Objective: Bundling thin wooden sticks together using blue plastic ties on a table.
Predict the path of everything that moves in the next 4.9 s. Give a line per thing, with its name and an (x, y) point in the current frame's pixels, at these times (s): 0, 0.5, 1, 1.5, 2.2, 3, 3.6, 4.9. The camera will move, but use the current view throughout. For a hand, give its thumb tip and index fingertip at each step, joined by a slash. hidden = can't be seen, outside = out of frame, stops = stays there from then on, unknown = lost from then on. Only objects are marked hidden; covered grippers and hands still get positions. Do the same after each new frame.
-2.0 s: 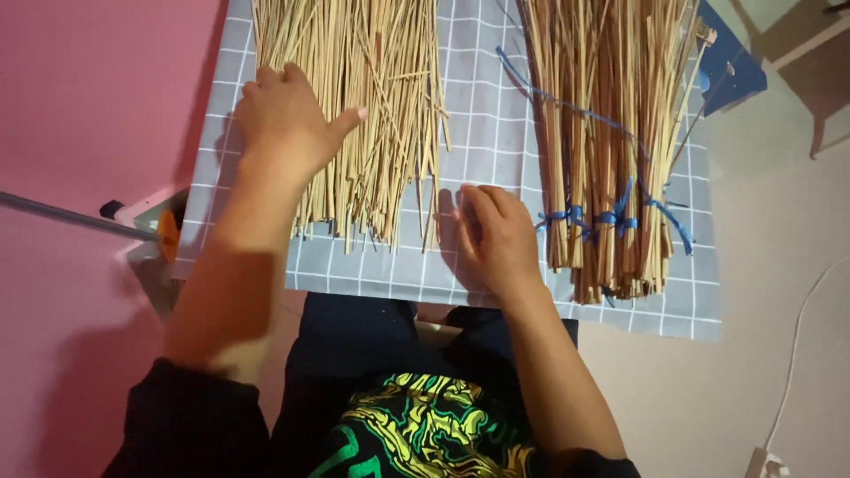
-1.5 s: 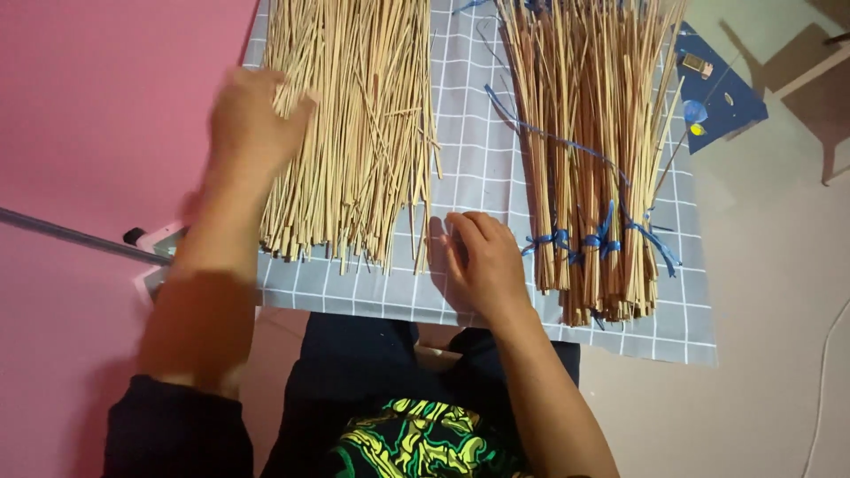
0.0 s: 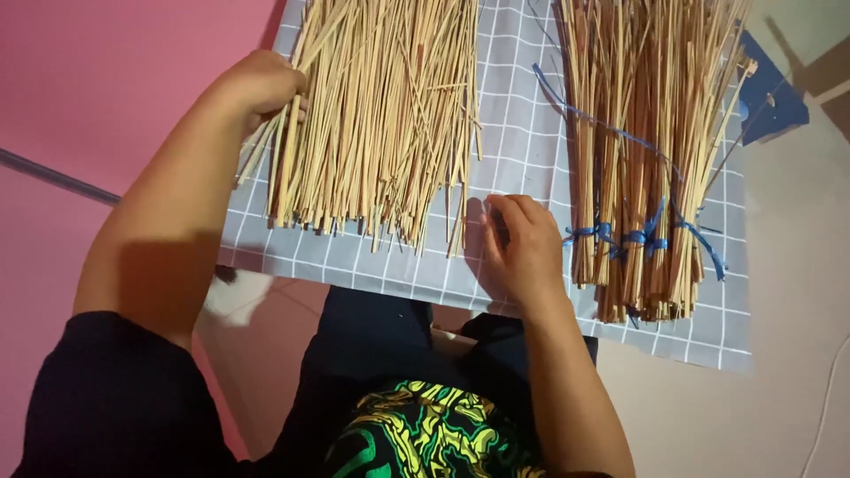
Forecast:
bunch of thin wooden sticks: (297, 69) (280, 62) (239, 62) (276, 54) (275, 42) (276, 55) (173, 32) (533, 105)
left hand: (299, 88)/(300, 91) (280, 81)/(284, 92) (257, 44)/(260, 60) (316, 95)/(282, 88) (282, 75)/(268, 87) (277, 78)/(268, 86) (182, 8)/(184, 8) (580, 210)/(540, 244)
right hand: (485, 218)/(488, 199) (485, 218)/(487, 199) (484, 220)/(486, 199) (480, 223)/(482, 205) (479, 223)/(483, 206) (481, 221)/(485, 203) (483, 219)/(486, 199) (510, 253)/(533, 204)

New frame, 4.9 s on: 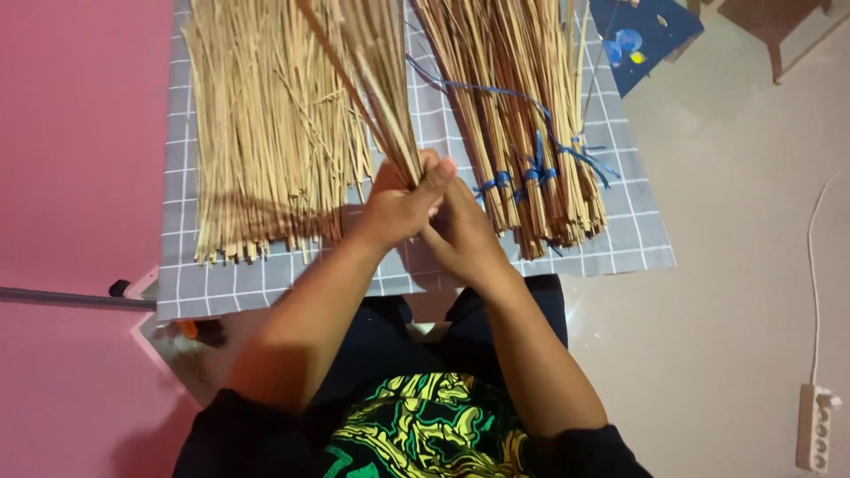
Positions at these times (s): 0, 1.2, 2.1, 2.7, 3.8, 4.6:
bunch of thin wooden sticks: (379, 86) (521, 86) (535, 111) (516, 91) (443, 87) (469, 93)
left hand: (447, 163)/(431, 205) (454, 212)/(452, 222) (455, 219)/(447, 219) (453, 215)/(446, 208) (438, 193)/(453, 185) (435, 194)/(438, 189)
right hand: (417, 223)/(421, 174) (444, 151)/(441, 176) (412, 179)/(422, 213) (423, 158)/(433, 196) (435, 160)/(415, 164) (444, 157)/(430, 169)

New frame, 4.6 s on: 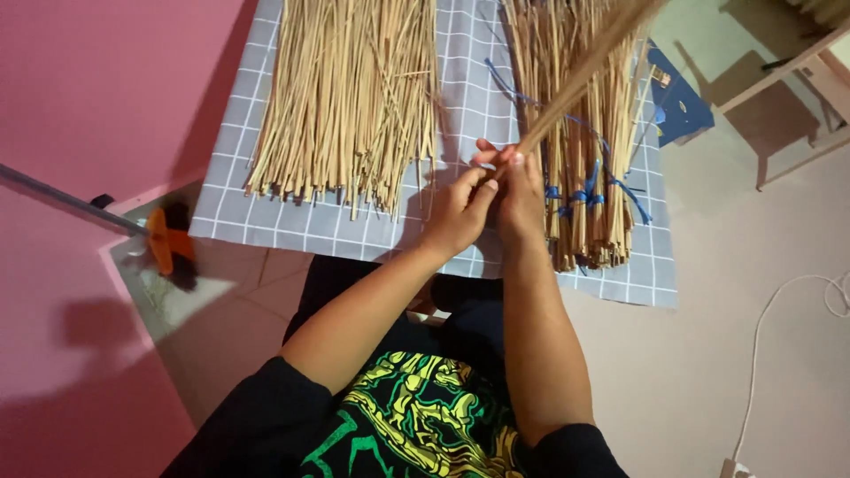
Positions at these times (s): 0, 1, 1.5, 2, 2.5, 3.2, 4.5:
bunch of thin wooden sticks: (560, 104) (560, 65) (555, 64) (552, 62) (551, 60) (546, 105) (533, 93)
small handful of thin wooden sticks: hidden (428, 116) (418, 75) (400, 9) (440, 9) (470, 88) (462, 95)
left hand: (499, 185)/(498, 183) (431, 83)/(430, 82) (432, 74)/(428, 71) (381, 17)/(400, 20) outside (506, 89)/(485, 119) (493, 135)/(479, 176)
right hand: (520, 154)/(501, 161) (514, 149)/(504, 162) (511, 149)/(499, 161) (509, 150)/(498, 164) (508, 148)/(497, 164) (517, 146)/(504, 157) (502, 154)/(485, 158)

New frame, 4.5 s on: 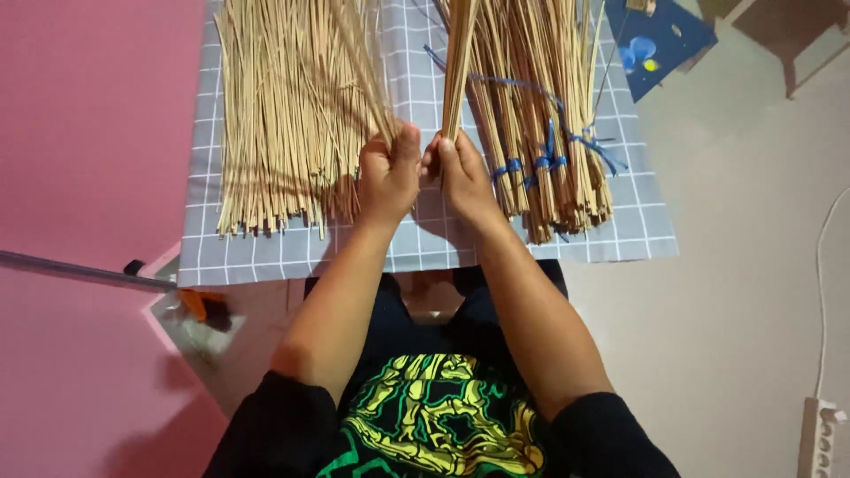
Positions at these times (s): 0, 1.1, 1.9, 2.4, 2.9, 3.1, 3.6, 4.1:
bunch of thin wooden sticks: (457, 66) (419, 39) (433, 75) (418, 85) (409, 53) (408, 73) (404, 105) (401, 106)
blue plastic tie: (502, 81) (502, 81) (502, 81) (502, 81) (502, 81) (502, 81) (502, 81) (485, 82)
left hand: (413, 122)/(418, 165) (451, 125)/(438, 145) (446, 132)/(444, 165) (454, 131)/(452, 161) (427, 130)/(439, 166) (429, 148)/(442, 175) (423, 172)/(433, 200) (413, 159)/(411, 187)
right hand: (444, 136)/(429, 144) (412, 171)/(424, 128) (426, 178)/(406, 172) (425, 176)/(409, 170) (424, 178)/(430, 204) (428, 203)/(431, 223) (419, 209)/(417, 232) (512, 98)/(517, 78)

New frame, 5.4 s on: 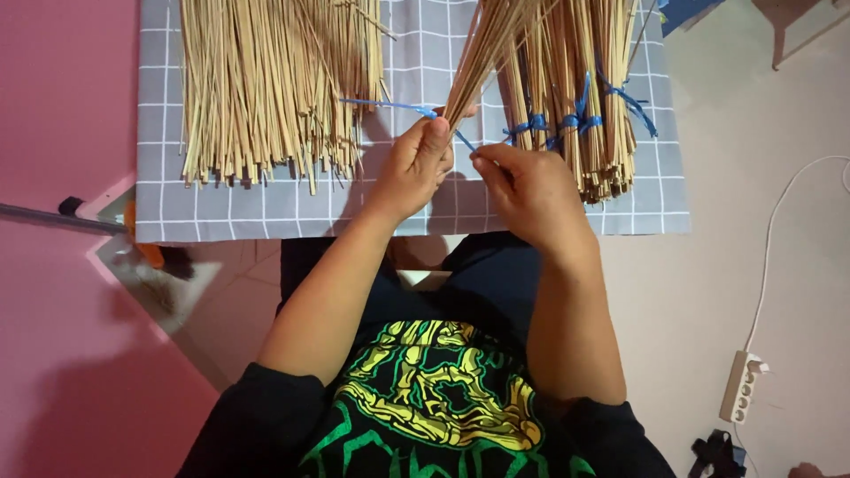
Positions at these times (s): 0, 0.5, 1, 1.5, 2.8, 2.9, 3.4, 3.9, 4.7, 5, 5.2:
bunch of thin wooden sticks: (478, 60) (556, 92) (633, 150) (485, 113) (526, 134) (503, 127) (478, 97) (469, 104) (471, 107) (450, 109) (431, 106)
blue plastic tie: (432, 114) (449, 159) (423, 211) (391, 195) (409, 203) (406, 199) (410, 179) (418, 186) (427, 190) (418, 188) (418, 181)
left hand: (442, 114)/(467, 144) (463, 165)/(468, 160) (457, 223)/(450, 211) (401, 199)/(422, 234) (412, 206)/(421, 227) (410, 202)/(422, 218) (421, 181)/(426, 164) (430, 188)/(430, 196) (420, 193)/(416, 191) (414, 203)/(407, 208) (410, 208)/(405, 208)
right hand: (480, 165)/(471, 158) (485, 184)/(495, 208) (469, 183)/(465, 199) (516, 247)/(532, 214) (437, 209)/(450, 233) (433, 208)/(436, 224) (433, 200)/(428, 202) (437, 200)/(434, 204) (431, 203)/(438, 201) (427, 204)/(433, 205) (427, 202)/(431, 207)

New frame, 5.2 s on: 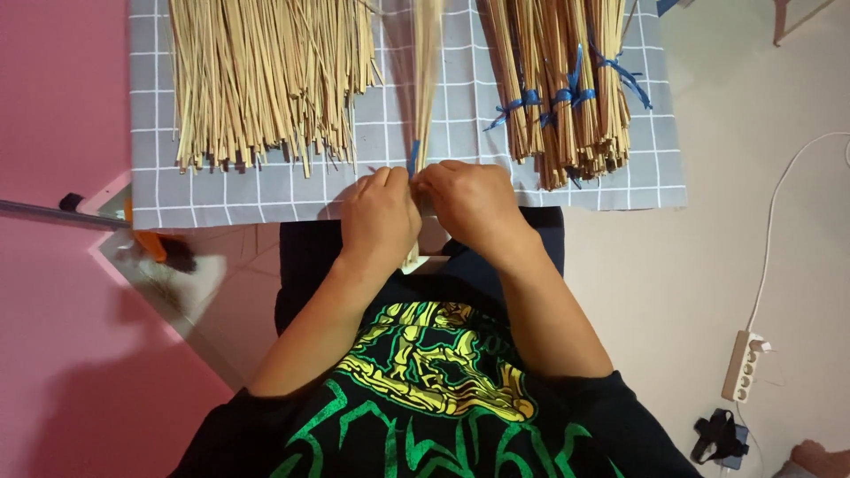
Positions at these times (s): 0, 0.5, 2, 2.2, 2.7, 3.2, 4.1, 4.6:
bunch of thin wooden sticks: (425, 86) (440, 89) (443, 104) (445, 105) (446, 109) (446, 104) (445, 113) (447, 112)
blue plastic tie: (413, 162) (420, 165) (428, 178) (427, 180) (420, 184) (442, 179) (430, 166) (439, 160)
left hand: (407, 191)/(402, 191) (408, 196)/(406, 190) (423, 187)/(428, 193) (426, 187)/(431, 196) (422, 184)/(431, 187) (440, 205)/(446, 200) (426, 176)/(448, 149) (440, 176)/(418, 120)
right hand: (423, 184)/(427, 189) (418, 181)/(426, 188) (418, 177)/(438, 157) (427, 172)/(459, 165) (421, 171)/(458, 178) (432, 179)/(435, 125) (428, 179)/(423, 173) (445, 159)/(438, 159)

